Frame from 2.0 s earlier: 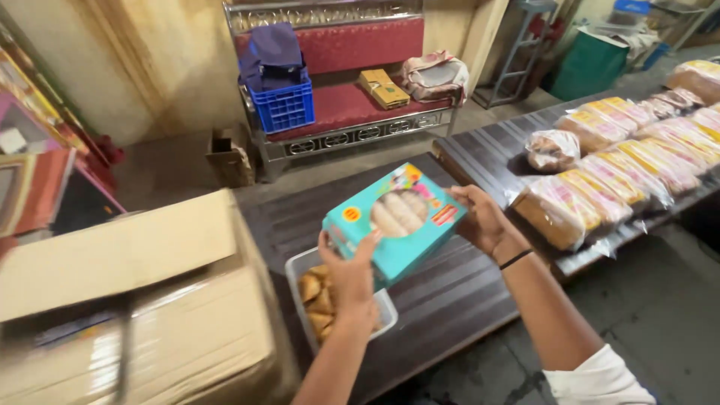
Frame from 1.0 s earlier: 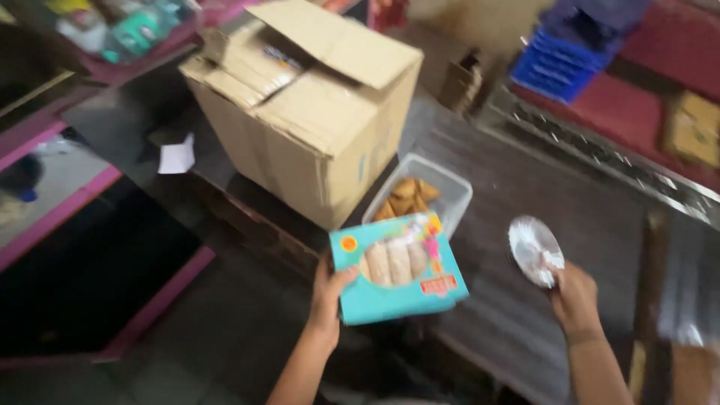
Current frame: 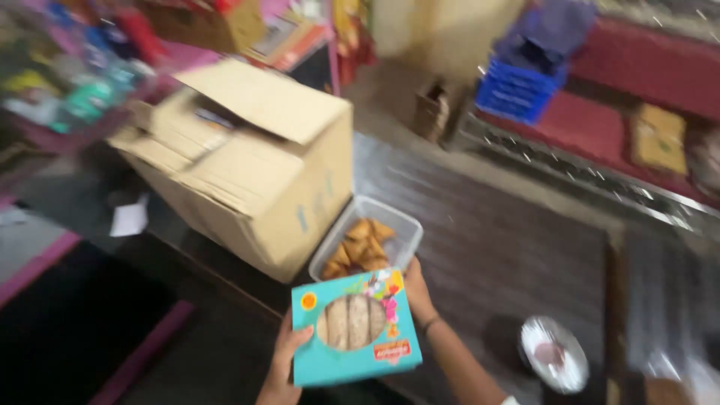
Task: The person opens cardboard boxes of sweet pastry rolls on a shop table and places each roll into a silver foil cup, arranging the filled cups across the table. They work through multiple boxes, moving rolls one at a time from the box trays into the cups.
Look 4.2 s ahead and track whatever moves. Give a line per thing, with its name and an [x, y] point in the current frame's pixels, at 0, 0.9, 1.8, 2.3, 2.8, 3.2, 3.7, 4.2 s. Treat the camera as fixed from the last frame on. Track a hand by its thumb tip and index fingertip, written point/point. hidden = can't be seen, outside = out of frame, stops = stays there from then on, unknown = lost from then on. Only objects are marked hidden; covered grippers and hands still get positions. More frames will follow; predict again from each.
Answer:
teal box lid with oval window: [354, 326] [386, 251] [387, 262] [422, 208] [413, 219] [380, 263] [384, 272] [389, 275]
clear plastic tub of samosas: [366, 244] [247, 76] [199, 149] stops
left hand: [308, 330]/[310, 300] [324, 234]/[336, 223] [346, 254]/[350, 250] [399, 212]/[397, 203] [371, 219]/[374, 210] [348, 259]/[349, 248] [346, 264]/[347, 257] [354, 264]/[351, 252]
right hand: [387, 268]/[399, 259] [304, 81]/[301, 83] [426, 287]/[420, 290] [451, 225]/[448, 234] [460, 239]/[451, 236] [411, 279]/[410, 285] [414, 282]/[421, 289] [413, 272]/[417, 277]

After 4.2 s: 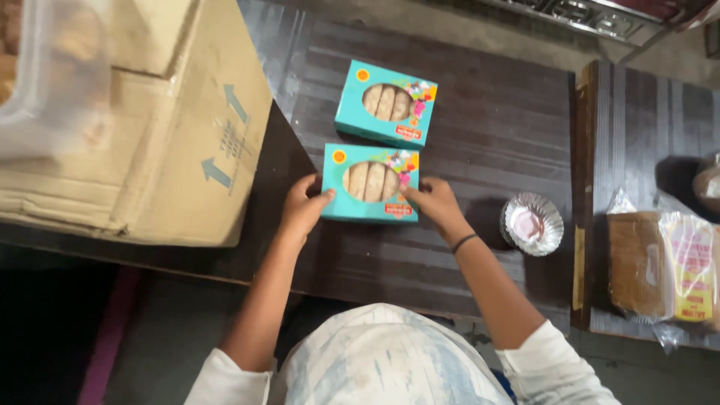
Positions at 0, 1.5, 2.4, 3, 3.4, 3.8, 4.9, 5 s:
teal box lid with oval window: [371, 182] [493, 109] stops
cardboard tray of pastry rolls: hidden [365, 192] [341, 184] stops
stack of silver foil cups: [532, 223] [532, 223] [521, 233] [467, 242] [476, 242] [491, 236] [527, 219] [527, 219]
silver foil cup: hidden hidden hidden hidden hidden [558, 236] [425, 228] [425, 228]
left hand: [333, 192]/[326, 175] [312, 200]/[302, 189] [372, 173]/[368, 164] [458, 263]/[449, 220] [465, 245]/[455, 221] [474, 240]/[467, 217] [347, 195]/[347, 187] [329, 183]/[327, 176]
right hand: [404, 190]/[407, 191] [428, 173]/[439, 162] [557, 226]/[576, 219] [498, 235]/[501, 231] [515, 241]/[517, 236] [588, 226]/[592, 220] [396, 155]/[398, 146] [376, 151]/[379, 139]

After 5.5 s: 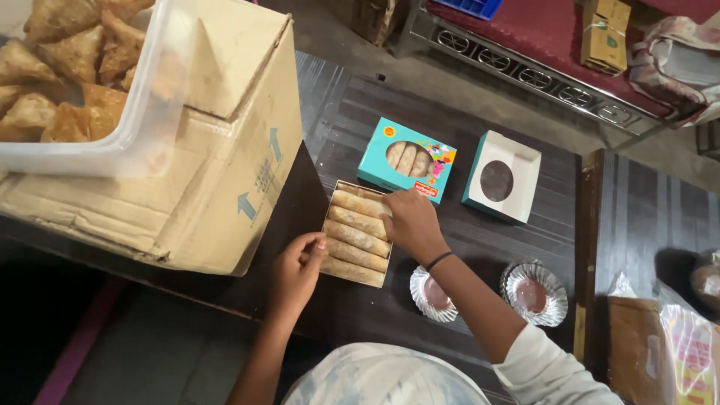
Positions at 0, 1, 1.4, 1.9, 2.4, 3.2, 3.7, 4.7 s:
pair of pastry rolls: [360, 201] [362, 203] [363, 203] [363, 203] [364, 202] [370, 200] [398, 209] [439, 284]
left hand: [324, 243]/[322, 237] [340, 197]/[352, 192] [346, 193]/[354, 191] [340, 191]/[345, 195] [338, 188]/[344, 193] [340, 207]/[350, 180] [373, 210]/[384, 193] [428, 290]/[438, 276]
right hand: [382, 219]/[385, 204] [376, 214]/[377, 199] [377, 213]/[379, 201] [393, 217]/[390, 209] [393, 211]/[394, 212] [404, 212]/[403, 208] [437, 236]/[436, 229] [481, 326]/[485, 319]

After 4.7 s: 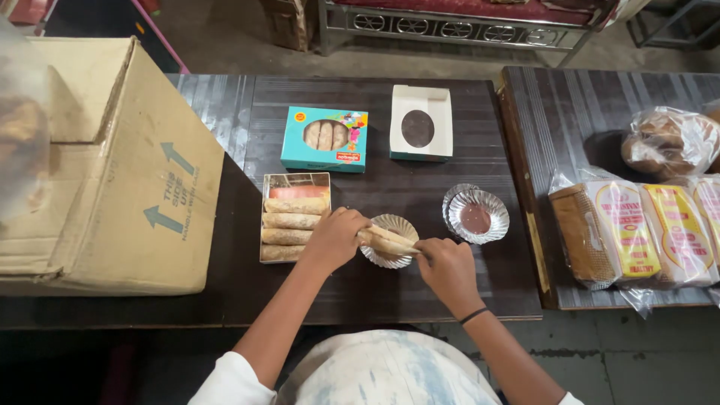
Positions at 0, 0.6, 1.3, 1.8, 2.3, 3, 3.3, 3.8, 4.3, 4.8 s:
pastry roll: [296, 206] [296, 206] [296, 206] [287, 203] [287, 199] [299, 186] [351, 177] [486, 201] [505, 224] [503, 228]
left hand: [364, 242]/[368, 226] [363, 246]/[367, 224] [291, 221]/[286, 207] [251, 218]/[249, 211] [245, 224]/[240, 216] [240, 218]/[238, 209] [268, 208]/[266, 199] [371, 223]/[370, 211] [416, 239]/[415, 225] [460, 240]/[457, 227]
right hand: [418, 257]/[418, 248] [411, 264]/[419, 246] [363, 213]/[358, 201] [305, 206]/[300, 195] [305, 209]/[302, 191] [307, 199]/[314, 190] [358, 194]/[358, 189] [488, 221]/[488, 215] [515, 243]/[526, 230] [519, 237]/[530, 219]

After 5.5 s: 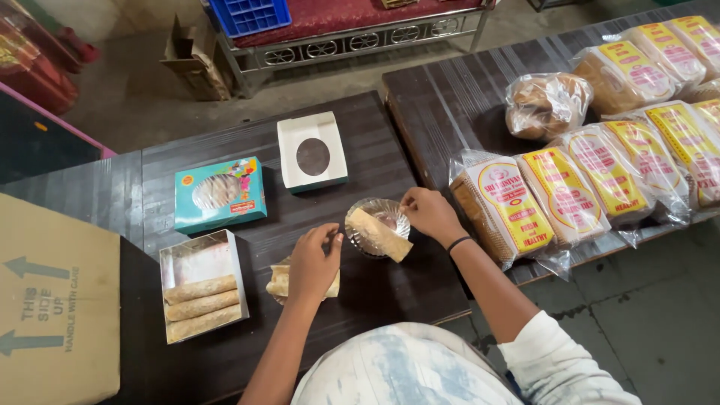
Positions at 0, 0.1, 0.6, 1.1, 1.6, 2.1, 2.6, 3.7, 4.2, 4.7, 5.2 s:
silver foil cup: [294, 281] [294, 281] [294, 281] [294, 281] [294, 281] [294, 281] [294, 281] [294, 281] [280, 276] [297, 253] [307, 242]
silver foil cup: [378, 225] [380, 226] [386, 227] [382, 172] [378, 159] [370, 156] stops
silver foil cup: hidden hidden hidden hidden hidden hidden hidden [277, 257] [104, 353] [34, 376] [44, 381]
pair of pastry rolls: [299, 281] [299, 281] [299, 281] [299, 281] [299, 281] [299, 281] [299, 281] [299, 281] [284, 273] [299, 252] [308, 241]
pastry roll: [379, 234] [381, 235] [390, 233] [381, 177] [376, 163] [368, 159] stops
pastry roll: [200, 289] [200, 289] [200, 289] [200, 289] [200, 289] [200, 289] [200, 289] [200, 289] [200, 289] [200, 289] [176, 291]
left hand: [341, 236]/[335, 227] [343, 237]/[338, 227] [366, 236]/[362, 222] [348, 221]/[345, 208] [334, 223]/[324, 199] [344, 228]/[335, 205] [355, 239]/[342, 219] [285, 256]/[281, 243] [143, 327]/[150, 314] [79, 353]/[108, 331] [79, 362]/[107, 344]
right hand: [403, 209]/[406, 205] [404, 210]/[407, 206] [408, 213]/[412, 208] [405, 165]/[409, 164] [401, 153]/[403, 152] [405, 160]/[411, 153] [375, 211]/[373, 202] [333, 228]/[339, 220] [270, 255]/[270, 247] [287, 233]/[280, 230] [164, 288]/[164, 277]

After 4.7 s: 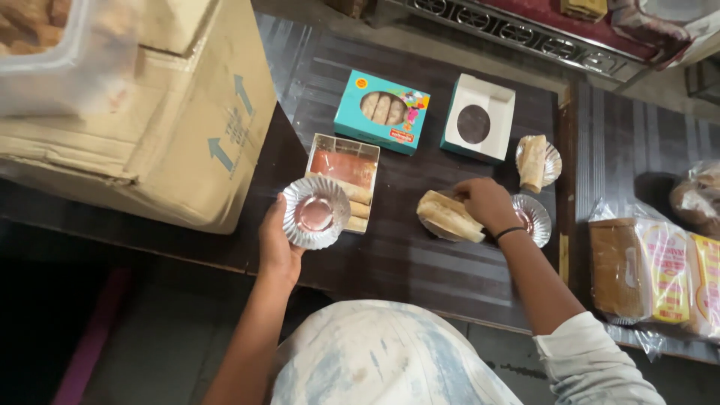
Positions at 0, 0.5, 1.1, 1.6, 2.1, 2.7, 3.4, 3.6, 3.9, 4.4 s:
silver foil cup: [446, 216] [463, 213] stops
silver foil cup: [314, 213] [291, 216] [282, 220] [284, 216] [366, 206] [481, 279] [513, 284] stops
pair of pastry rolls: [450, 216] [469, 213] stops
pastry roll: [350, 191] [338, 187] [334, 177] [353, 160] [374, 191] [489, 273] [532, 285] [541, 291] stops
left hand: [277, 199]/[297, 193] [260, 204]/[277, 201] [259, 215]/[276, 208] [260, 210]/[287, 204] [329, 190]/[360, 185] [443, 246]/[453, 254] [448, 259]/[442, 245] [437, 258]/[433, 246] [434, 260]/[433, 250] [425, 259]/[429, 255]
right hand: [463, 197]/[456, 189] [356, 183]/[358, 174] [342, 186]/[349, 175] [352, 170]/[359, 155] [385, 213]/[389, 188] [481, 291]/[495, 271] [493, 300]/[507, 276] [496, 296]/[515, 270] [564, 249]/[585, 245] [542, 225]/[556, 205]

